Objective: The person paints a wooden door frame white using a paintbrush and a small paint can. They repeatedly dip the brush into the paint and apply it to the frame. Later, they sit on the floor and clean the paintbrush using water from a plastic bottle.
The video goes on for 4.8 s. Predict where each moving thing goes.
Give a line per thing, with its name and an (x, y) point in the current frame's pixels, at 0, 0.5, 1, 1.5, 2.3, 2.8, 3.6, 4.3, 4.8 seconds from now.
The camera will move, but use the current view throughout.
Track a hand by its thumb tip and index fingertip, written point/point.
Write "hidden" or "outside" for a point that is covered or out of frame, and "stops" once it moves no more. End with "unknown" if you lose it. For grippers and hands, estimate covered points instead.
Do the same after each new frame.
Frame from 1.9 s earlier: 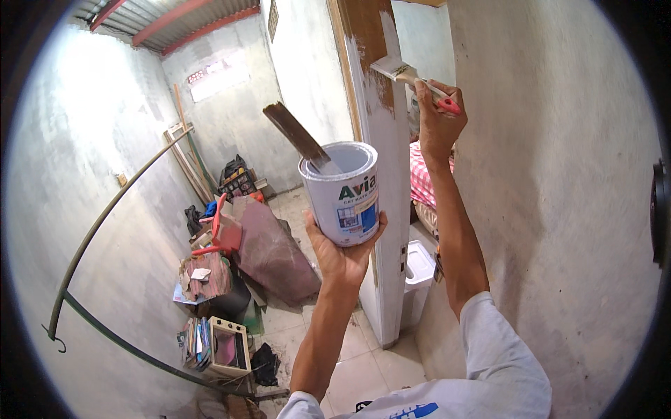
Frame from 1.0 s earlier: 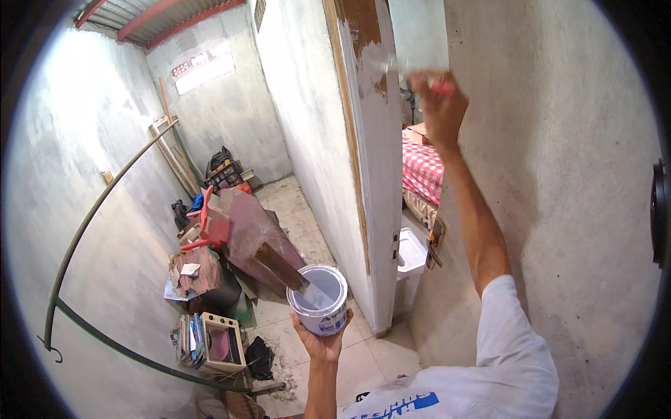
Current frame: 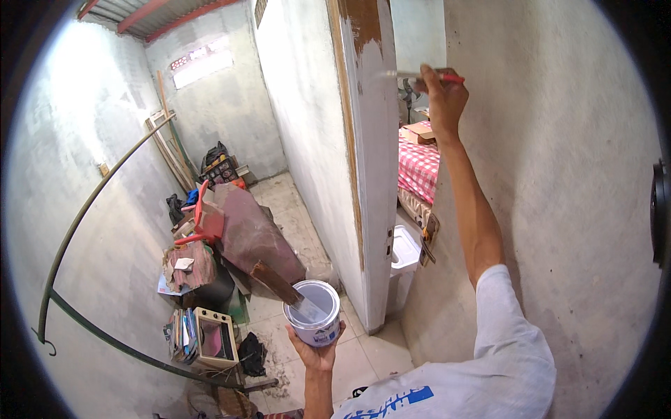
paintbrush with red-tipped handle: (417, 75) (422, 112) (409, 98) (412, 93) (400, 58) (426, 54) (415, 64) (419, 67) (394, 90)
right hand: (426, 72)/(427, 81) (438, 116)/(439, 112) (414, 91)/(420, 95) (422, 91)/(421, 88) (405, 50)/(414, 56) (432, 62)/(434, 62) (430, 55)/(427, 60) (433, 61)/(431, 64) (392, 108)/(387, 95)

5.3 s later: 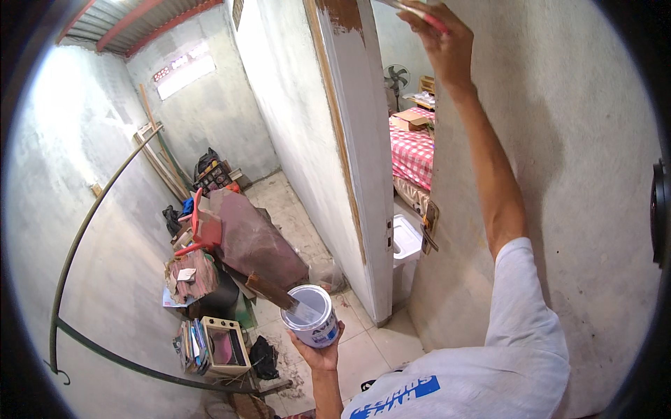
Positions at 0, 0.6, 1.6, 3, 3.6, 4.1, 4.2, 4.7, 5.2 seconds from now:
paintbrush with red-tipped handle: (407, 8) (382, 77) (382, 128) (415, 70) (418, 32) outside (396, 17) outside (391, 5)
right hand: (405, 22)/(403, 8) (379, 97)/(381, 74) (387, 144)/(378, 127) (410, 65)/(414, 70) (423, 36)/(418, 32) (397, 1)/outside (398, 13)/(397, 13) outside (393, 4)/(391, 4)

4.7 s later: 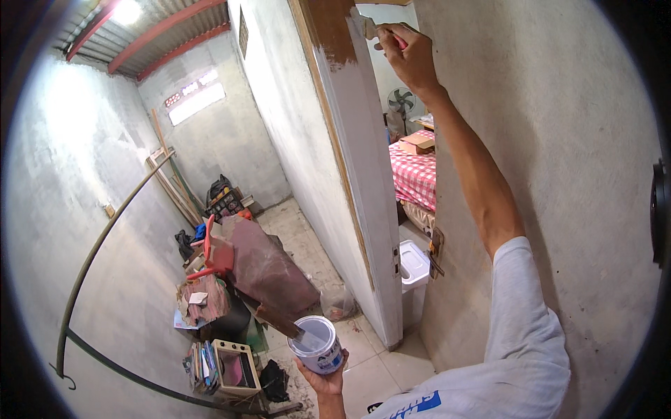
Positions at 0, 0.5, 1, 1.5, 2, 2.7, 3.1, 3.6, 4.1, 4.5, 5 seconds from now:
paintbrush with red-tipped handle: (379, 32) (383, 39) (392, 34) (402, 59) (397, 74) (393, 88) (405, 130) (416, 120) (410, 206) (414, 84) (411, 243)
right hand: (385, 28)/(382, 29) (385, 38)/(383, 38) (389, 43)/(383, 41) (401, 62)/(394, 58) (402, 74)/(396, 72) (398, 96)/(399, 92) (408, 134)/(405, 127) (422, 127)/(418, 120) (412, 222)/(404, 205) (408, 103)/(401, 87) (417, 250)/(413, 238)

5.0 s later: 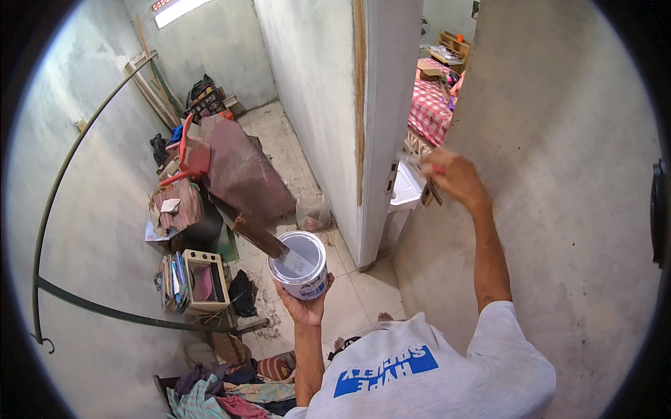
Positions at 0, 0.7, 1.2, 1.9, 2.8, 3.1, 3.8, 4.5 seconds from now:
white paint can with wooden stir stick: (299, 266) (313, 264) (321, 263) (320, 260) (306, 224) (295, 206) (291, 269) (292, 274)
paintbrush with red-tipped handle: (421, 162) (354, 217) (318, 240) (355, 226) (366, 224) outside outside outside
left hand: (274, 283)/(295, 257) (279, 278)/(301, 254) (280, 279)/(307, 256) (282, 277)/(308, 254) (268, 242)/(311, 216) (256, 227)/(300, 196) (265, 282)/(287, 261) (266, 289)/(290, 265)
right hand: (426, 172)/(424, 157) (366, 192)/(367, 195) (307, 239)/(318, 234) (376, 203)/(370, 207) (375, 251)/(384, 237) outside outside outside

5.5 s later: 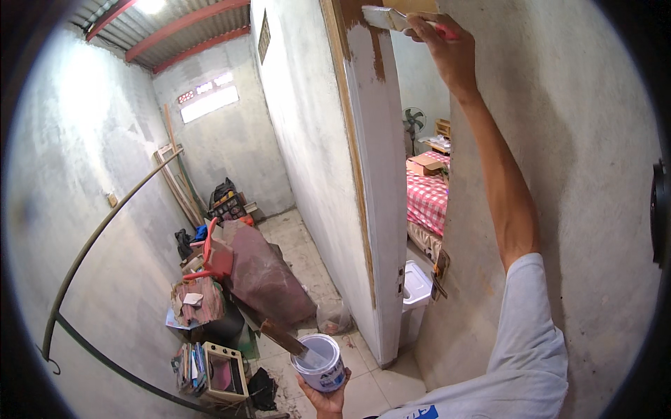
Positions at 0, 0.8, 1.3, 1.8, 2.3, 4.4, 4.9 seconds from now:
paintbrush with red-tipped handle: (409, 22) (405, 63) (402, 33) (425, 77) (413, 61) (392, 92) (397, 81)
right hand: (410, 27)/(411, 18) (410, 62)/(404, 60) (405, 27)/(405, 25) (424, 71)/(421, 71) (416, 63)/(414, 63) (389, 105)/(386, 93) outside

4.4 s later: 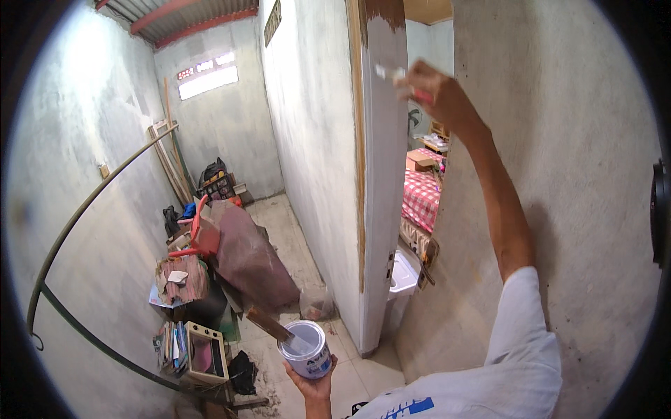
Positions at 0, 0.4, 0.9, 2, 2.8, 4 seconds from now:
paintbrush with red-tipped handle: (404, 83) (409, 73) (416, 63) (396, 14) outside (387, 21)
right hand: (400, 94)/(398, 83) outside (416, 66)/(410, 56) (408, 6)/(404, 5) outside (390, 15)/(391, 8)

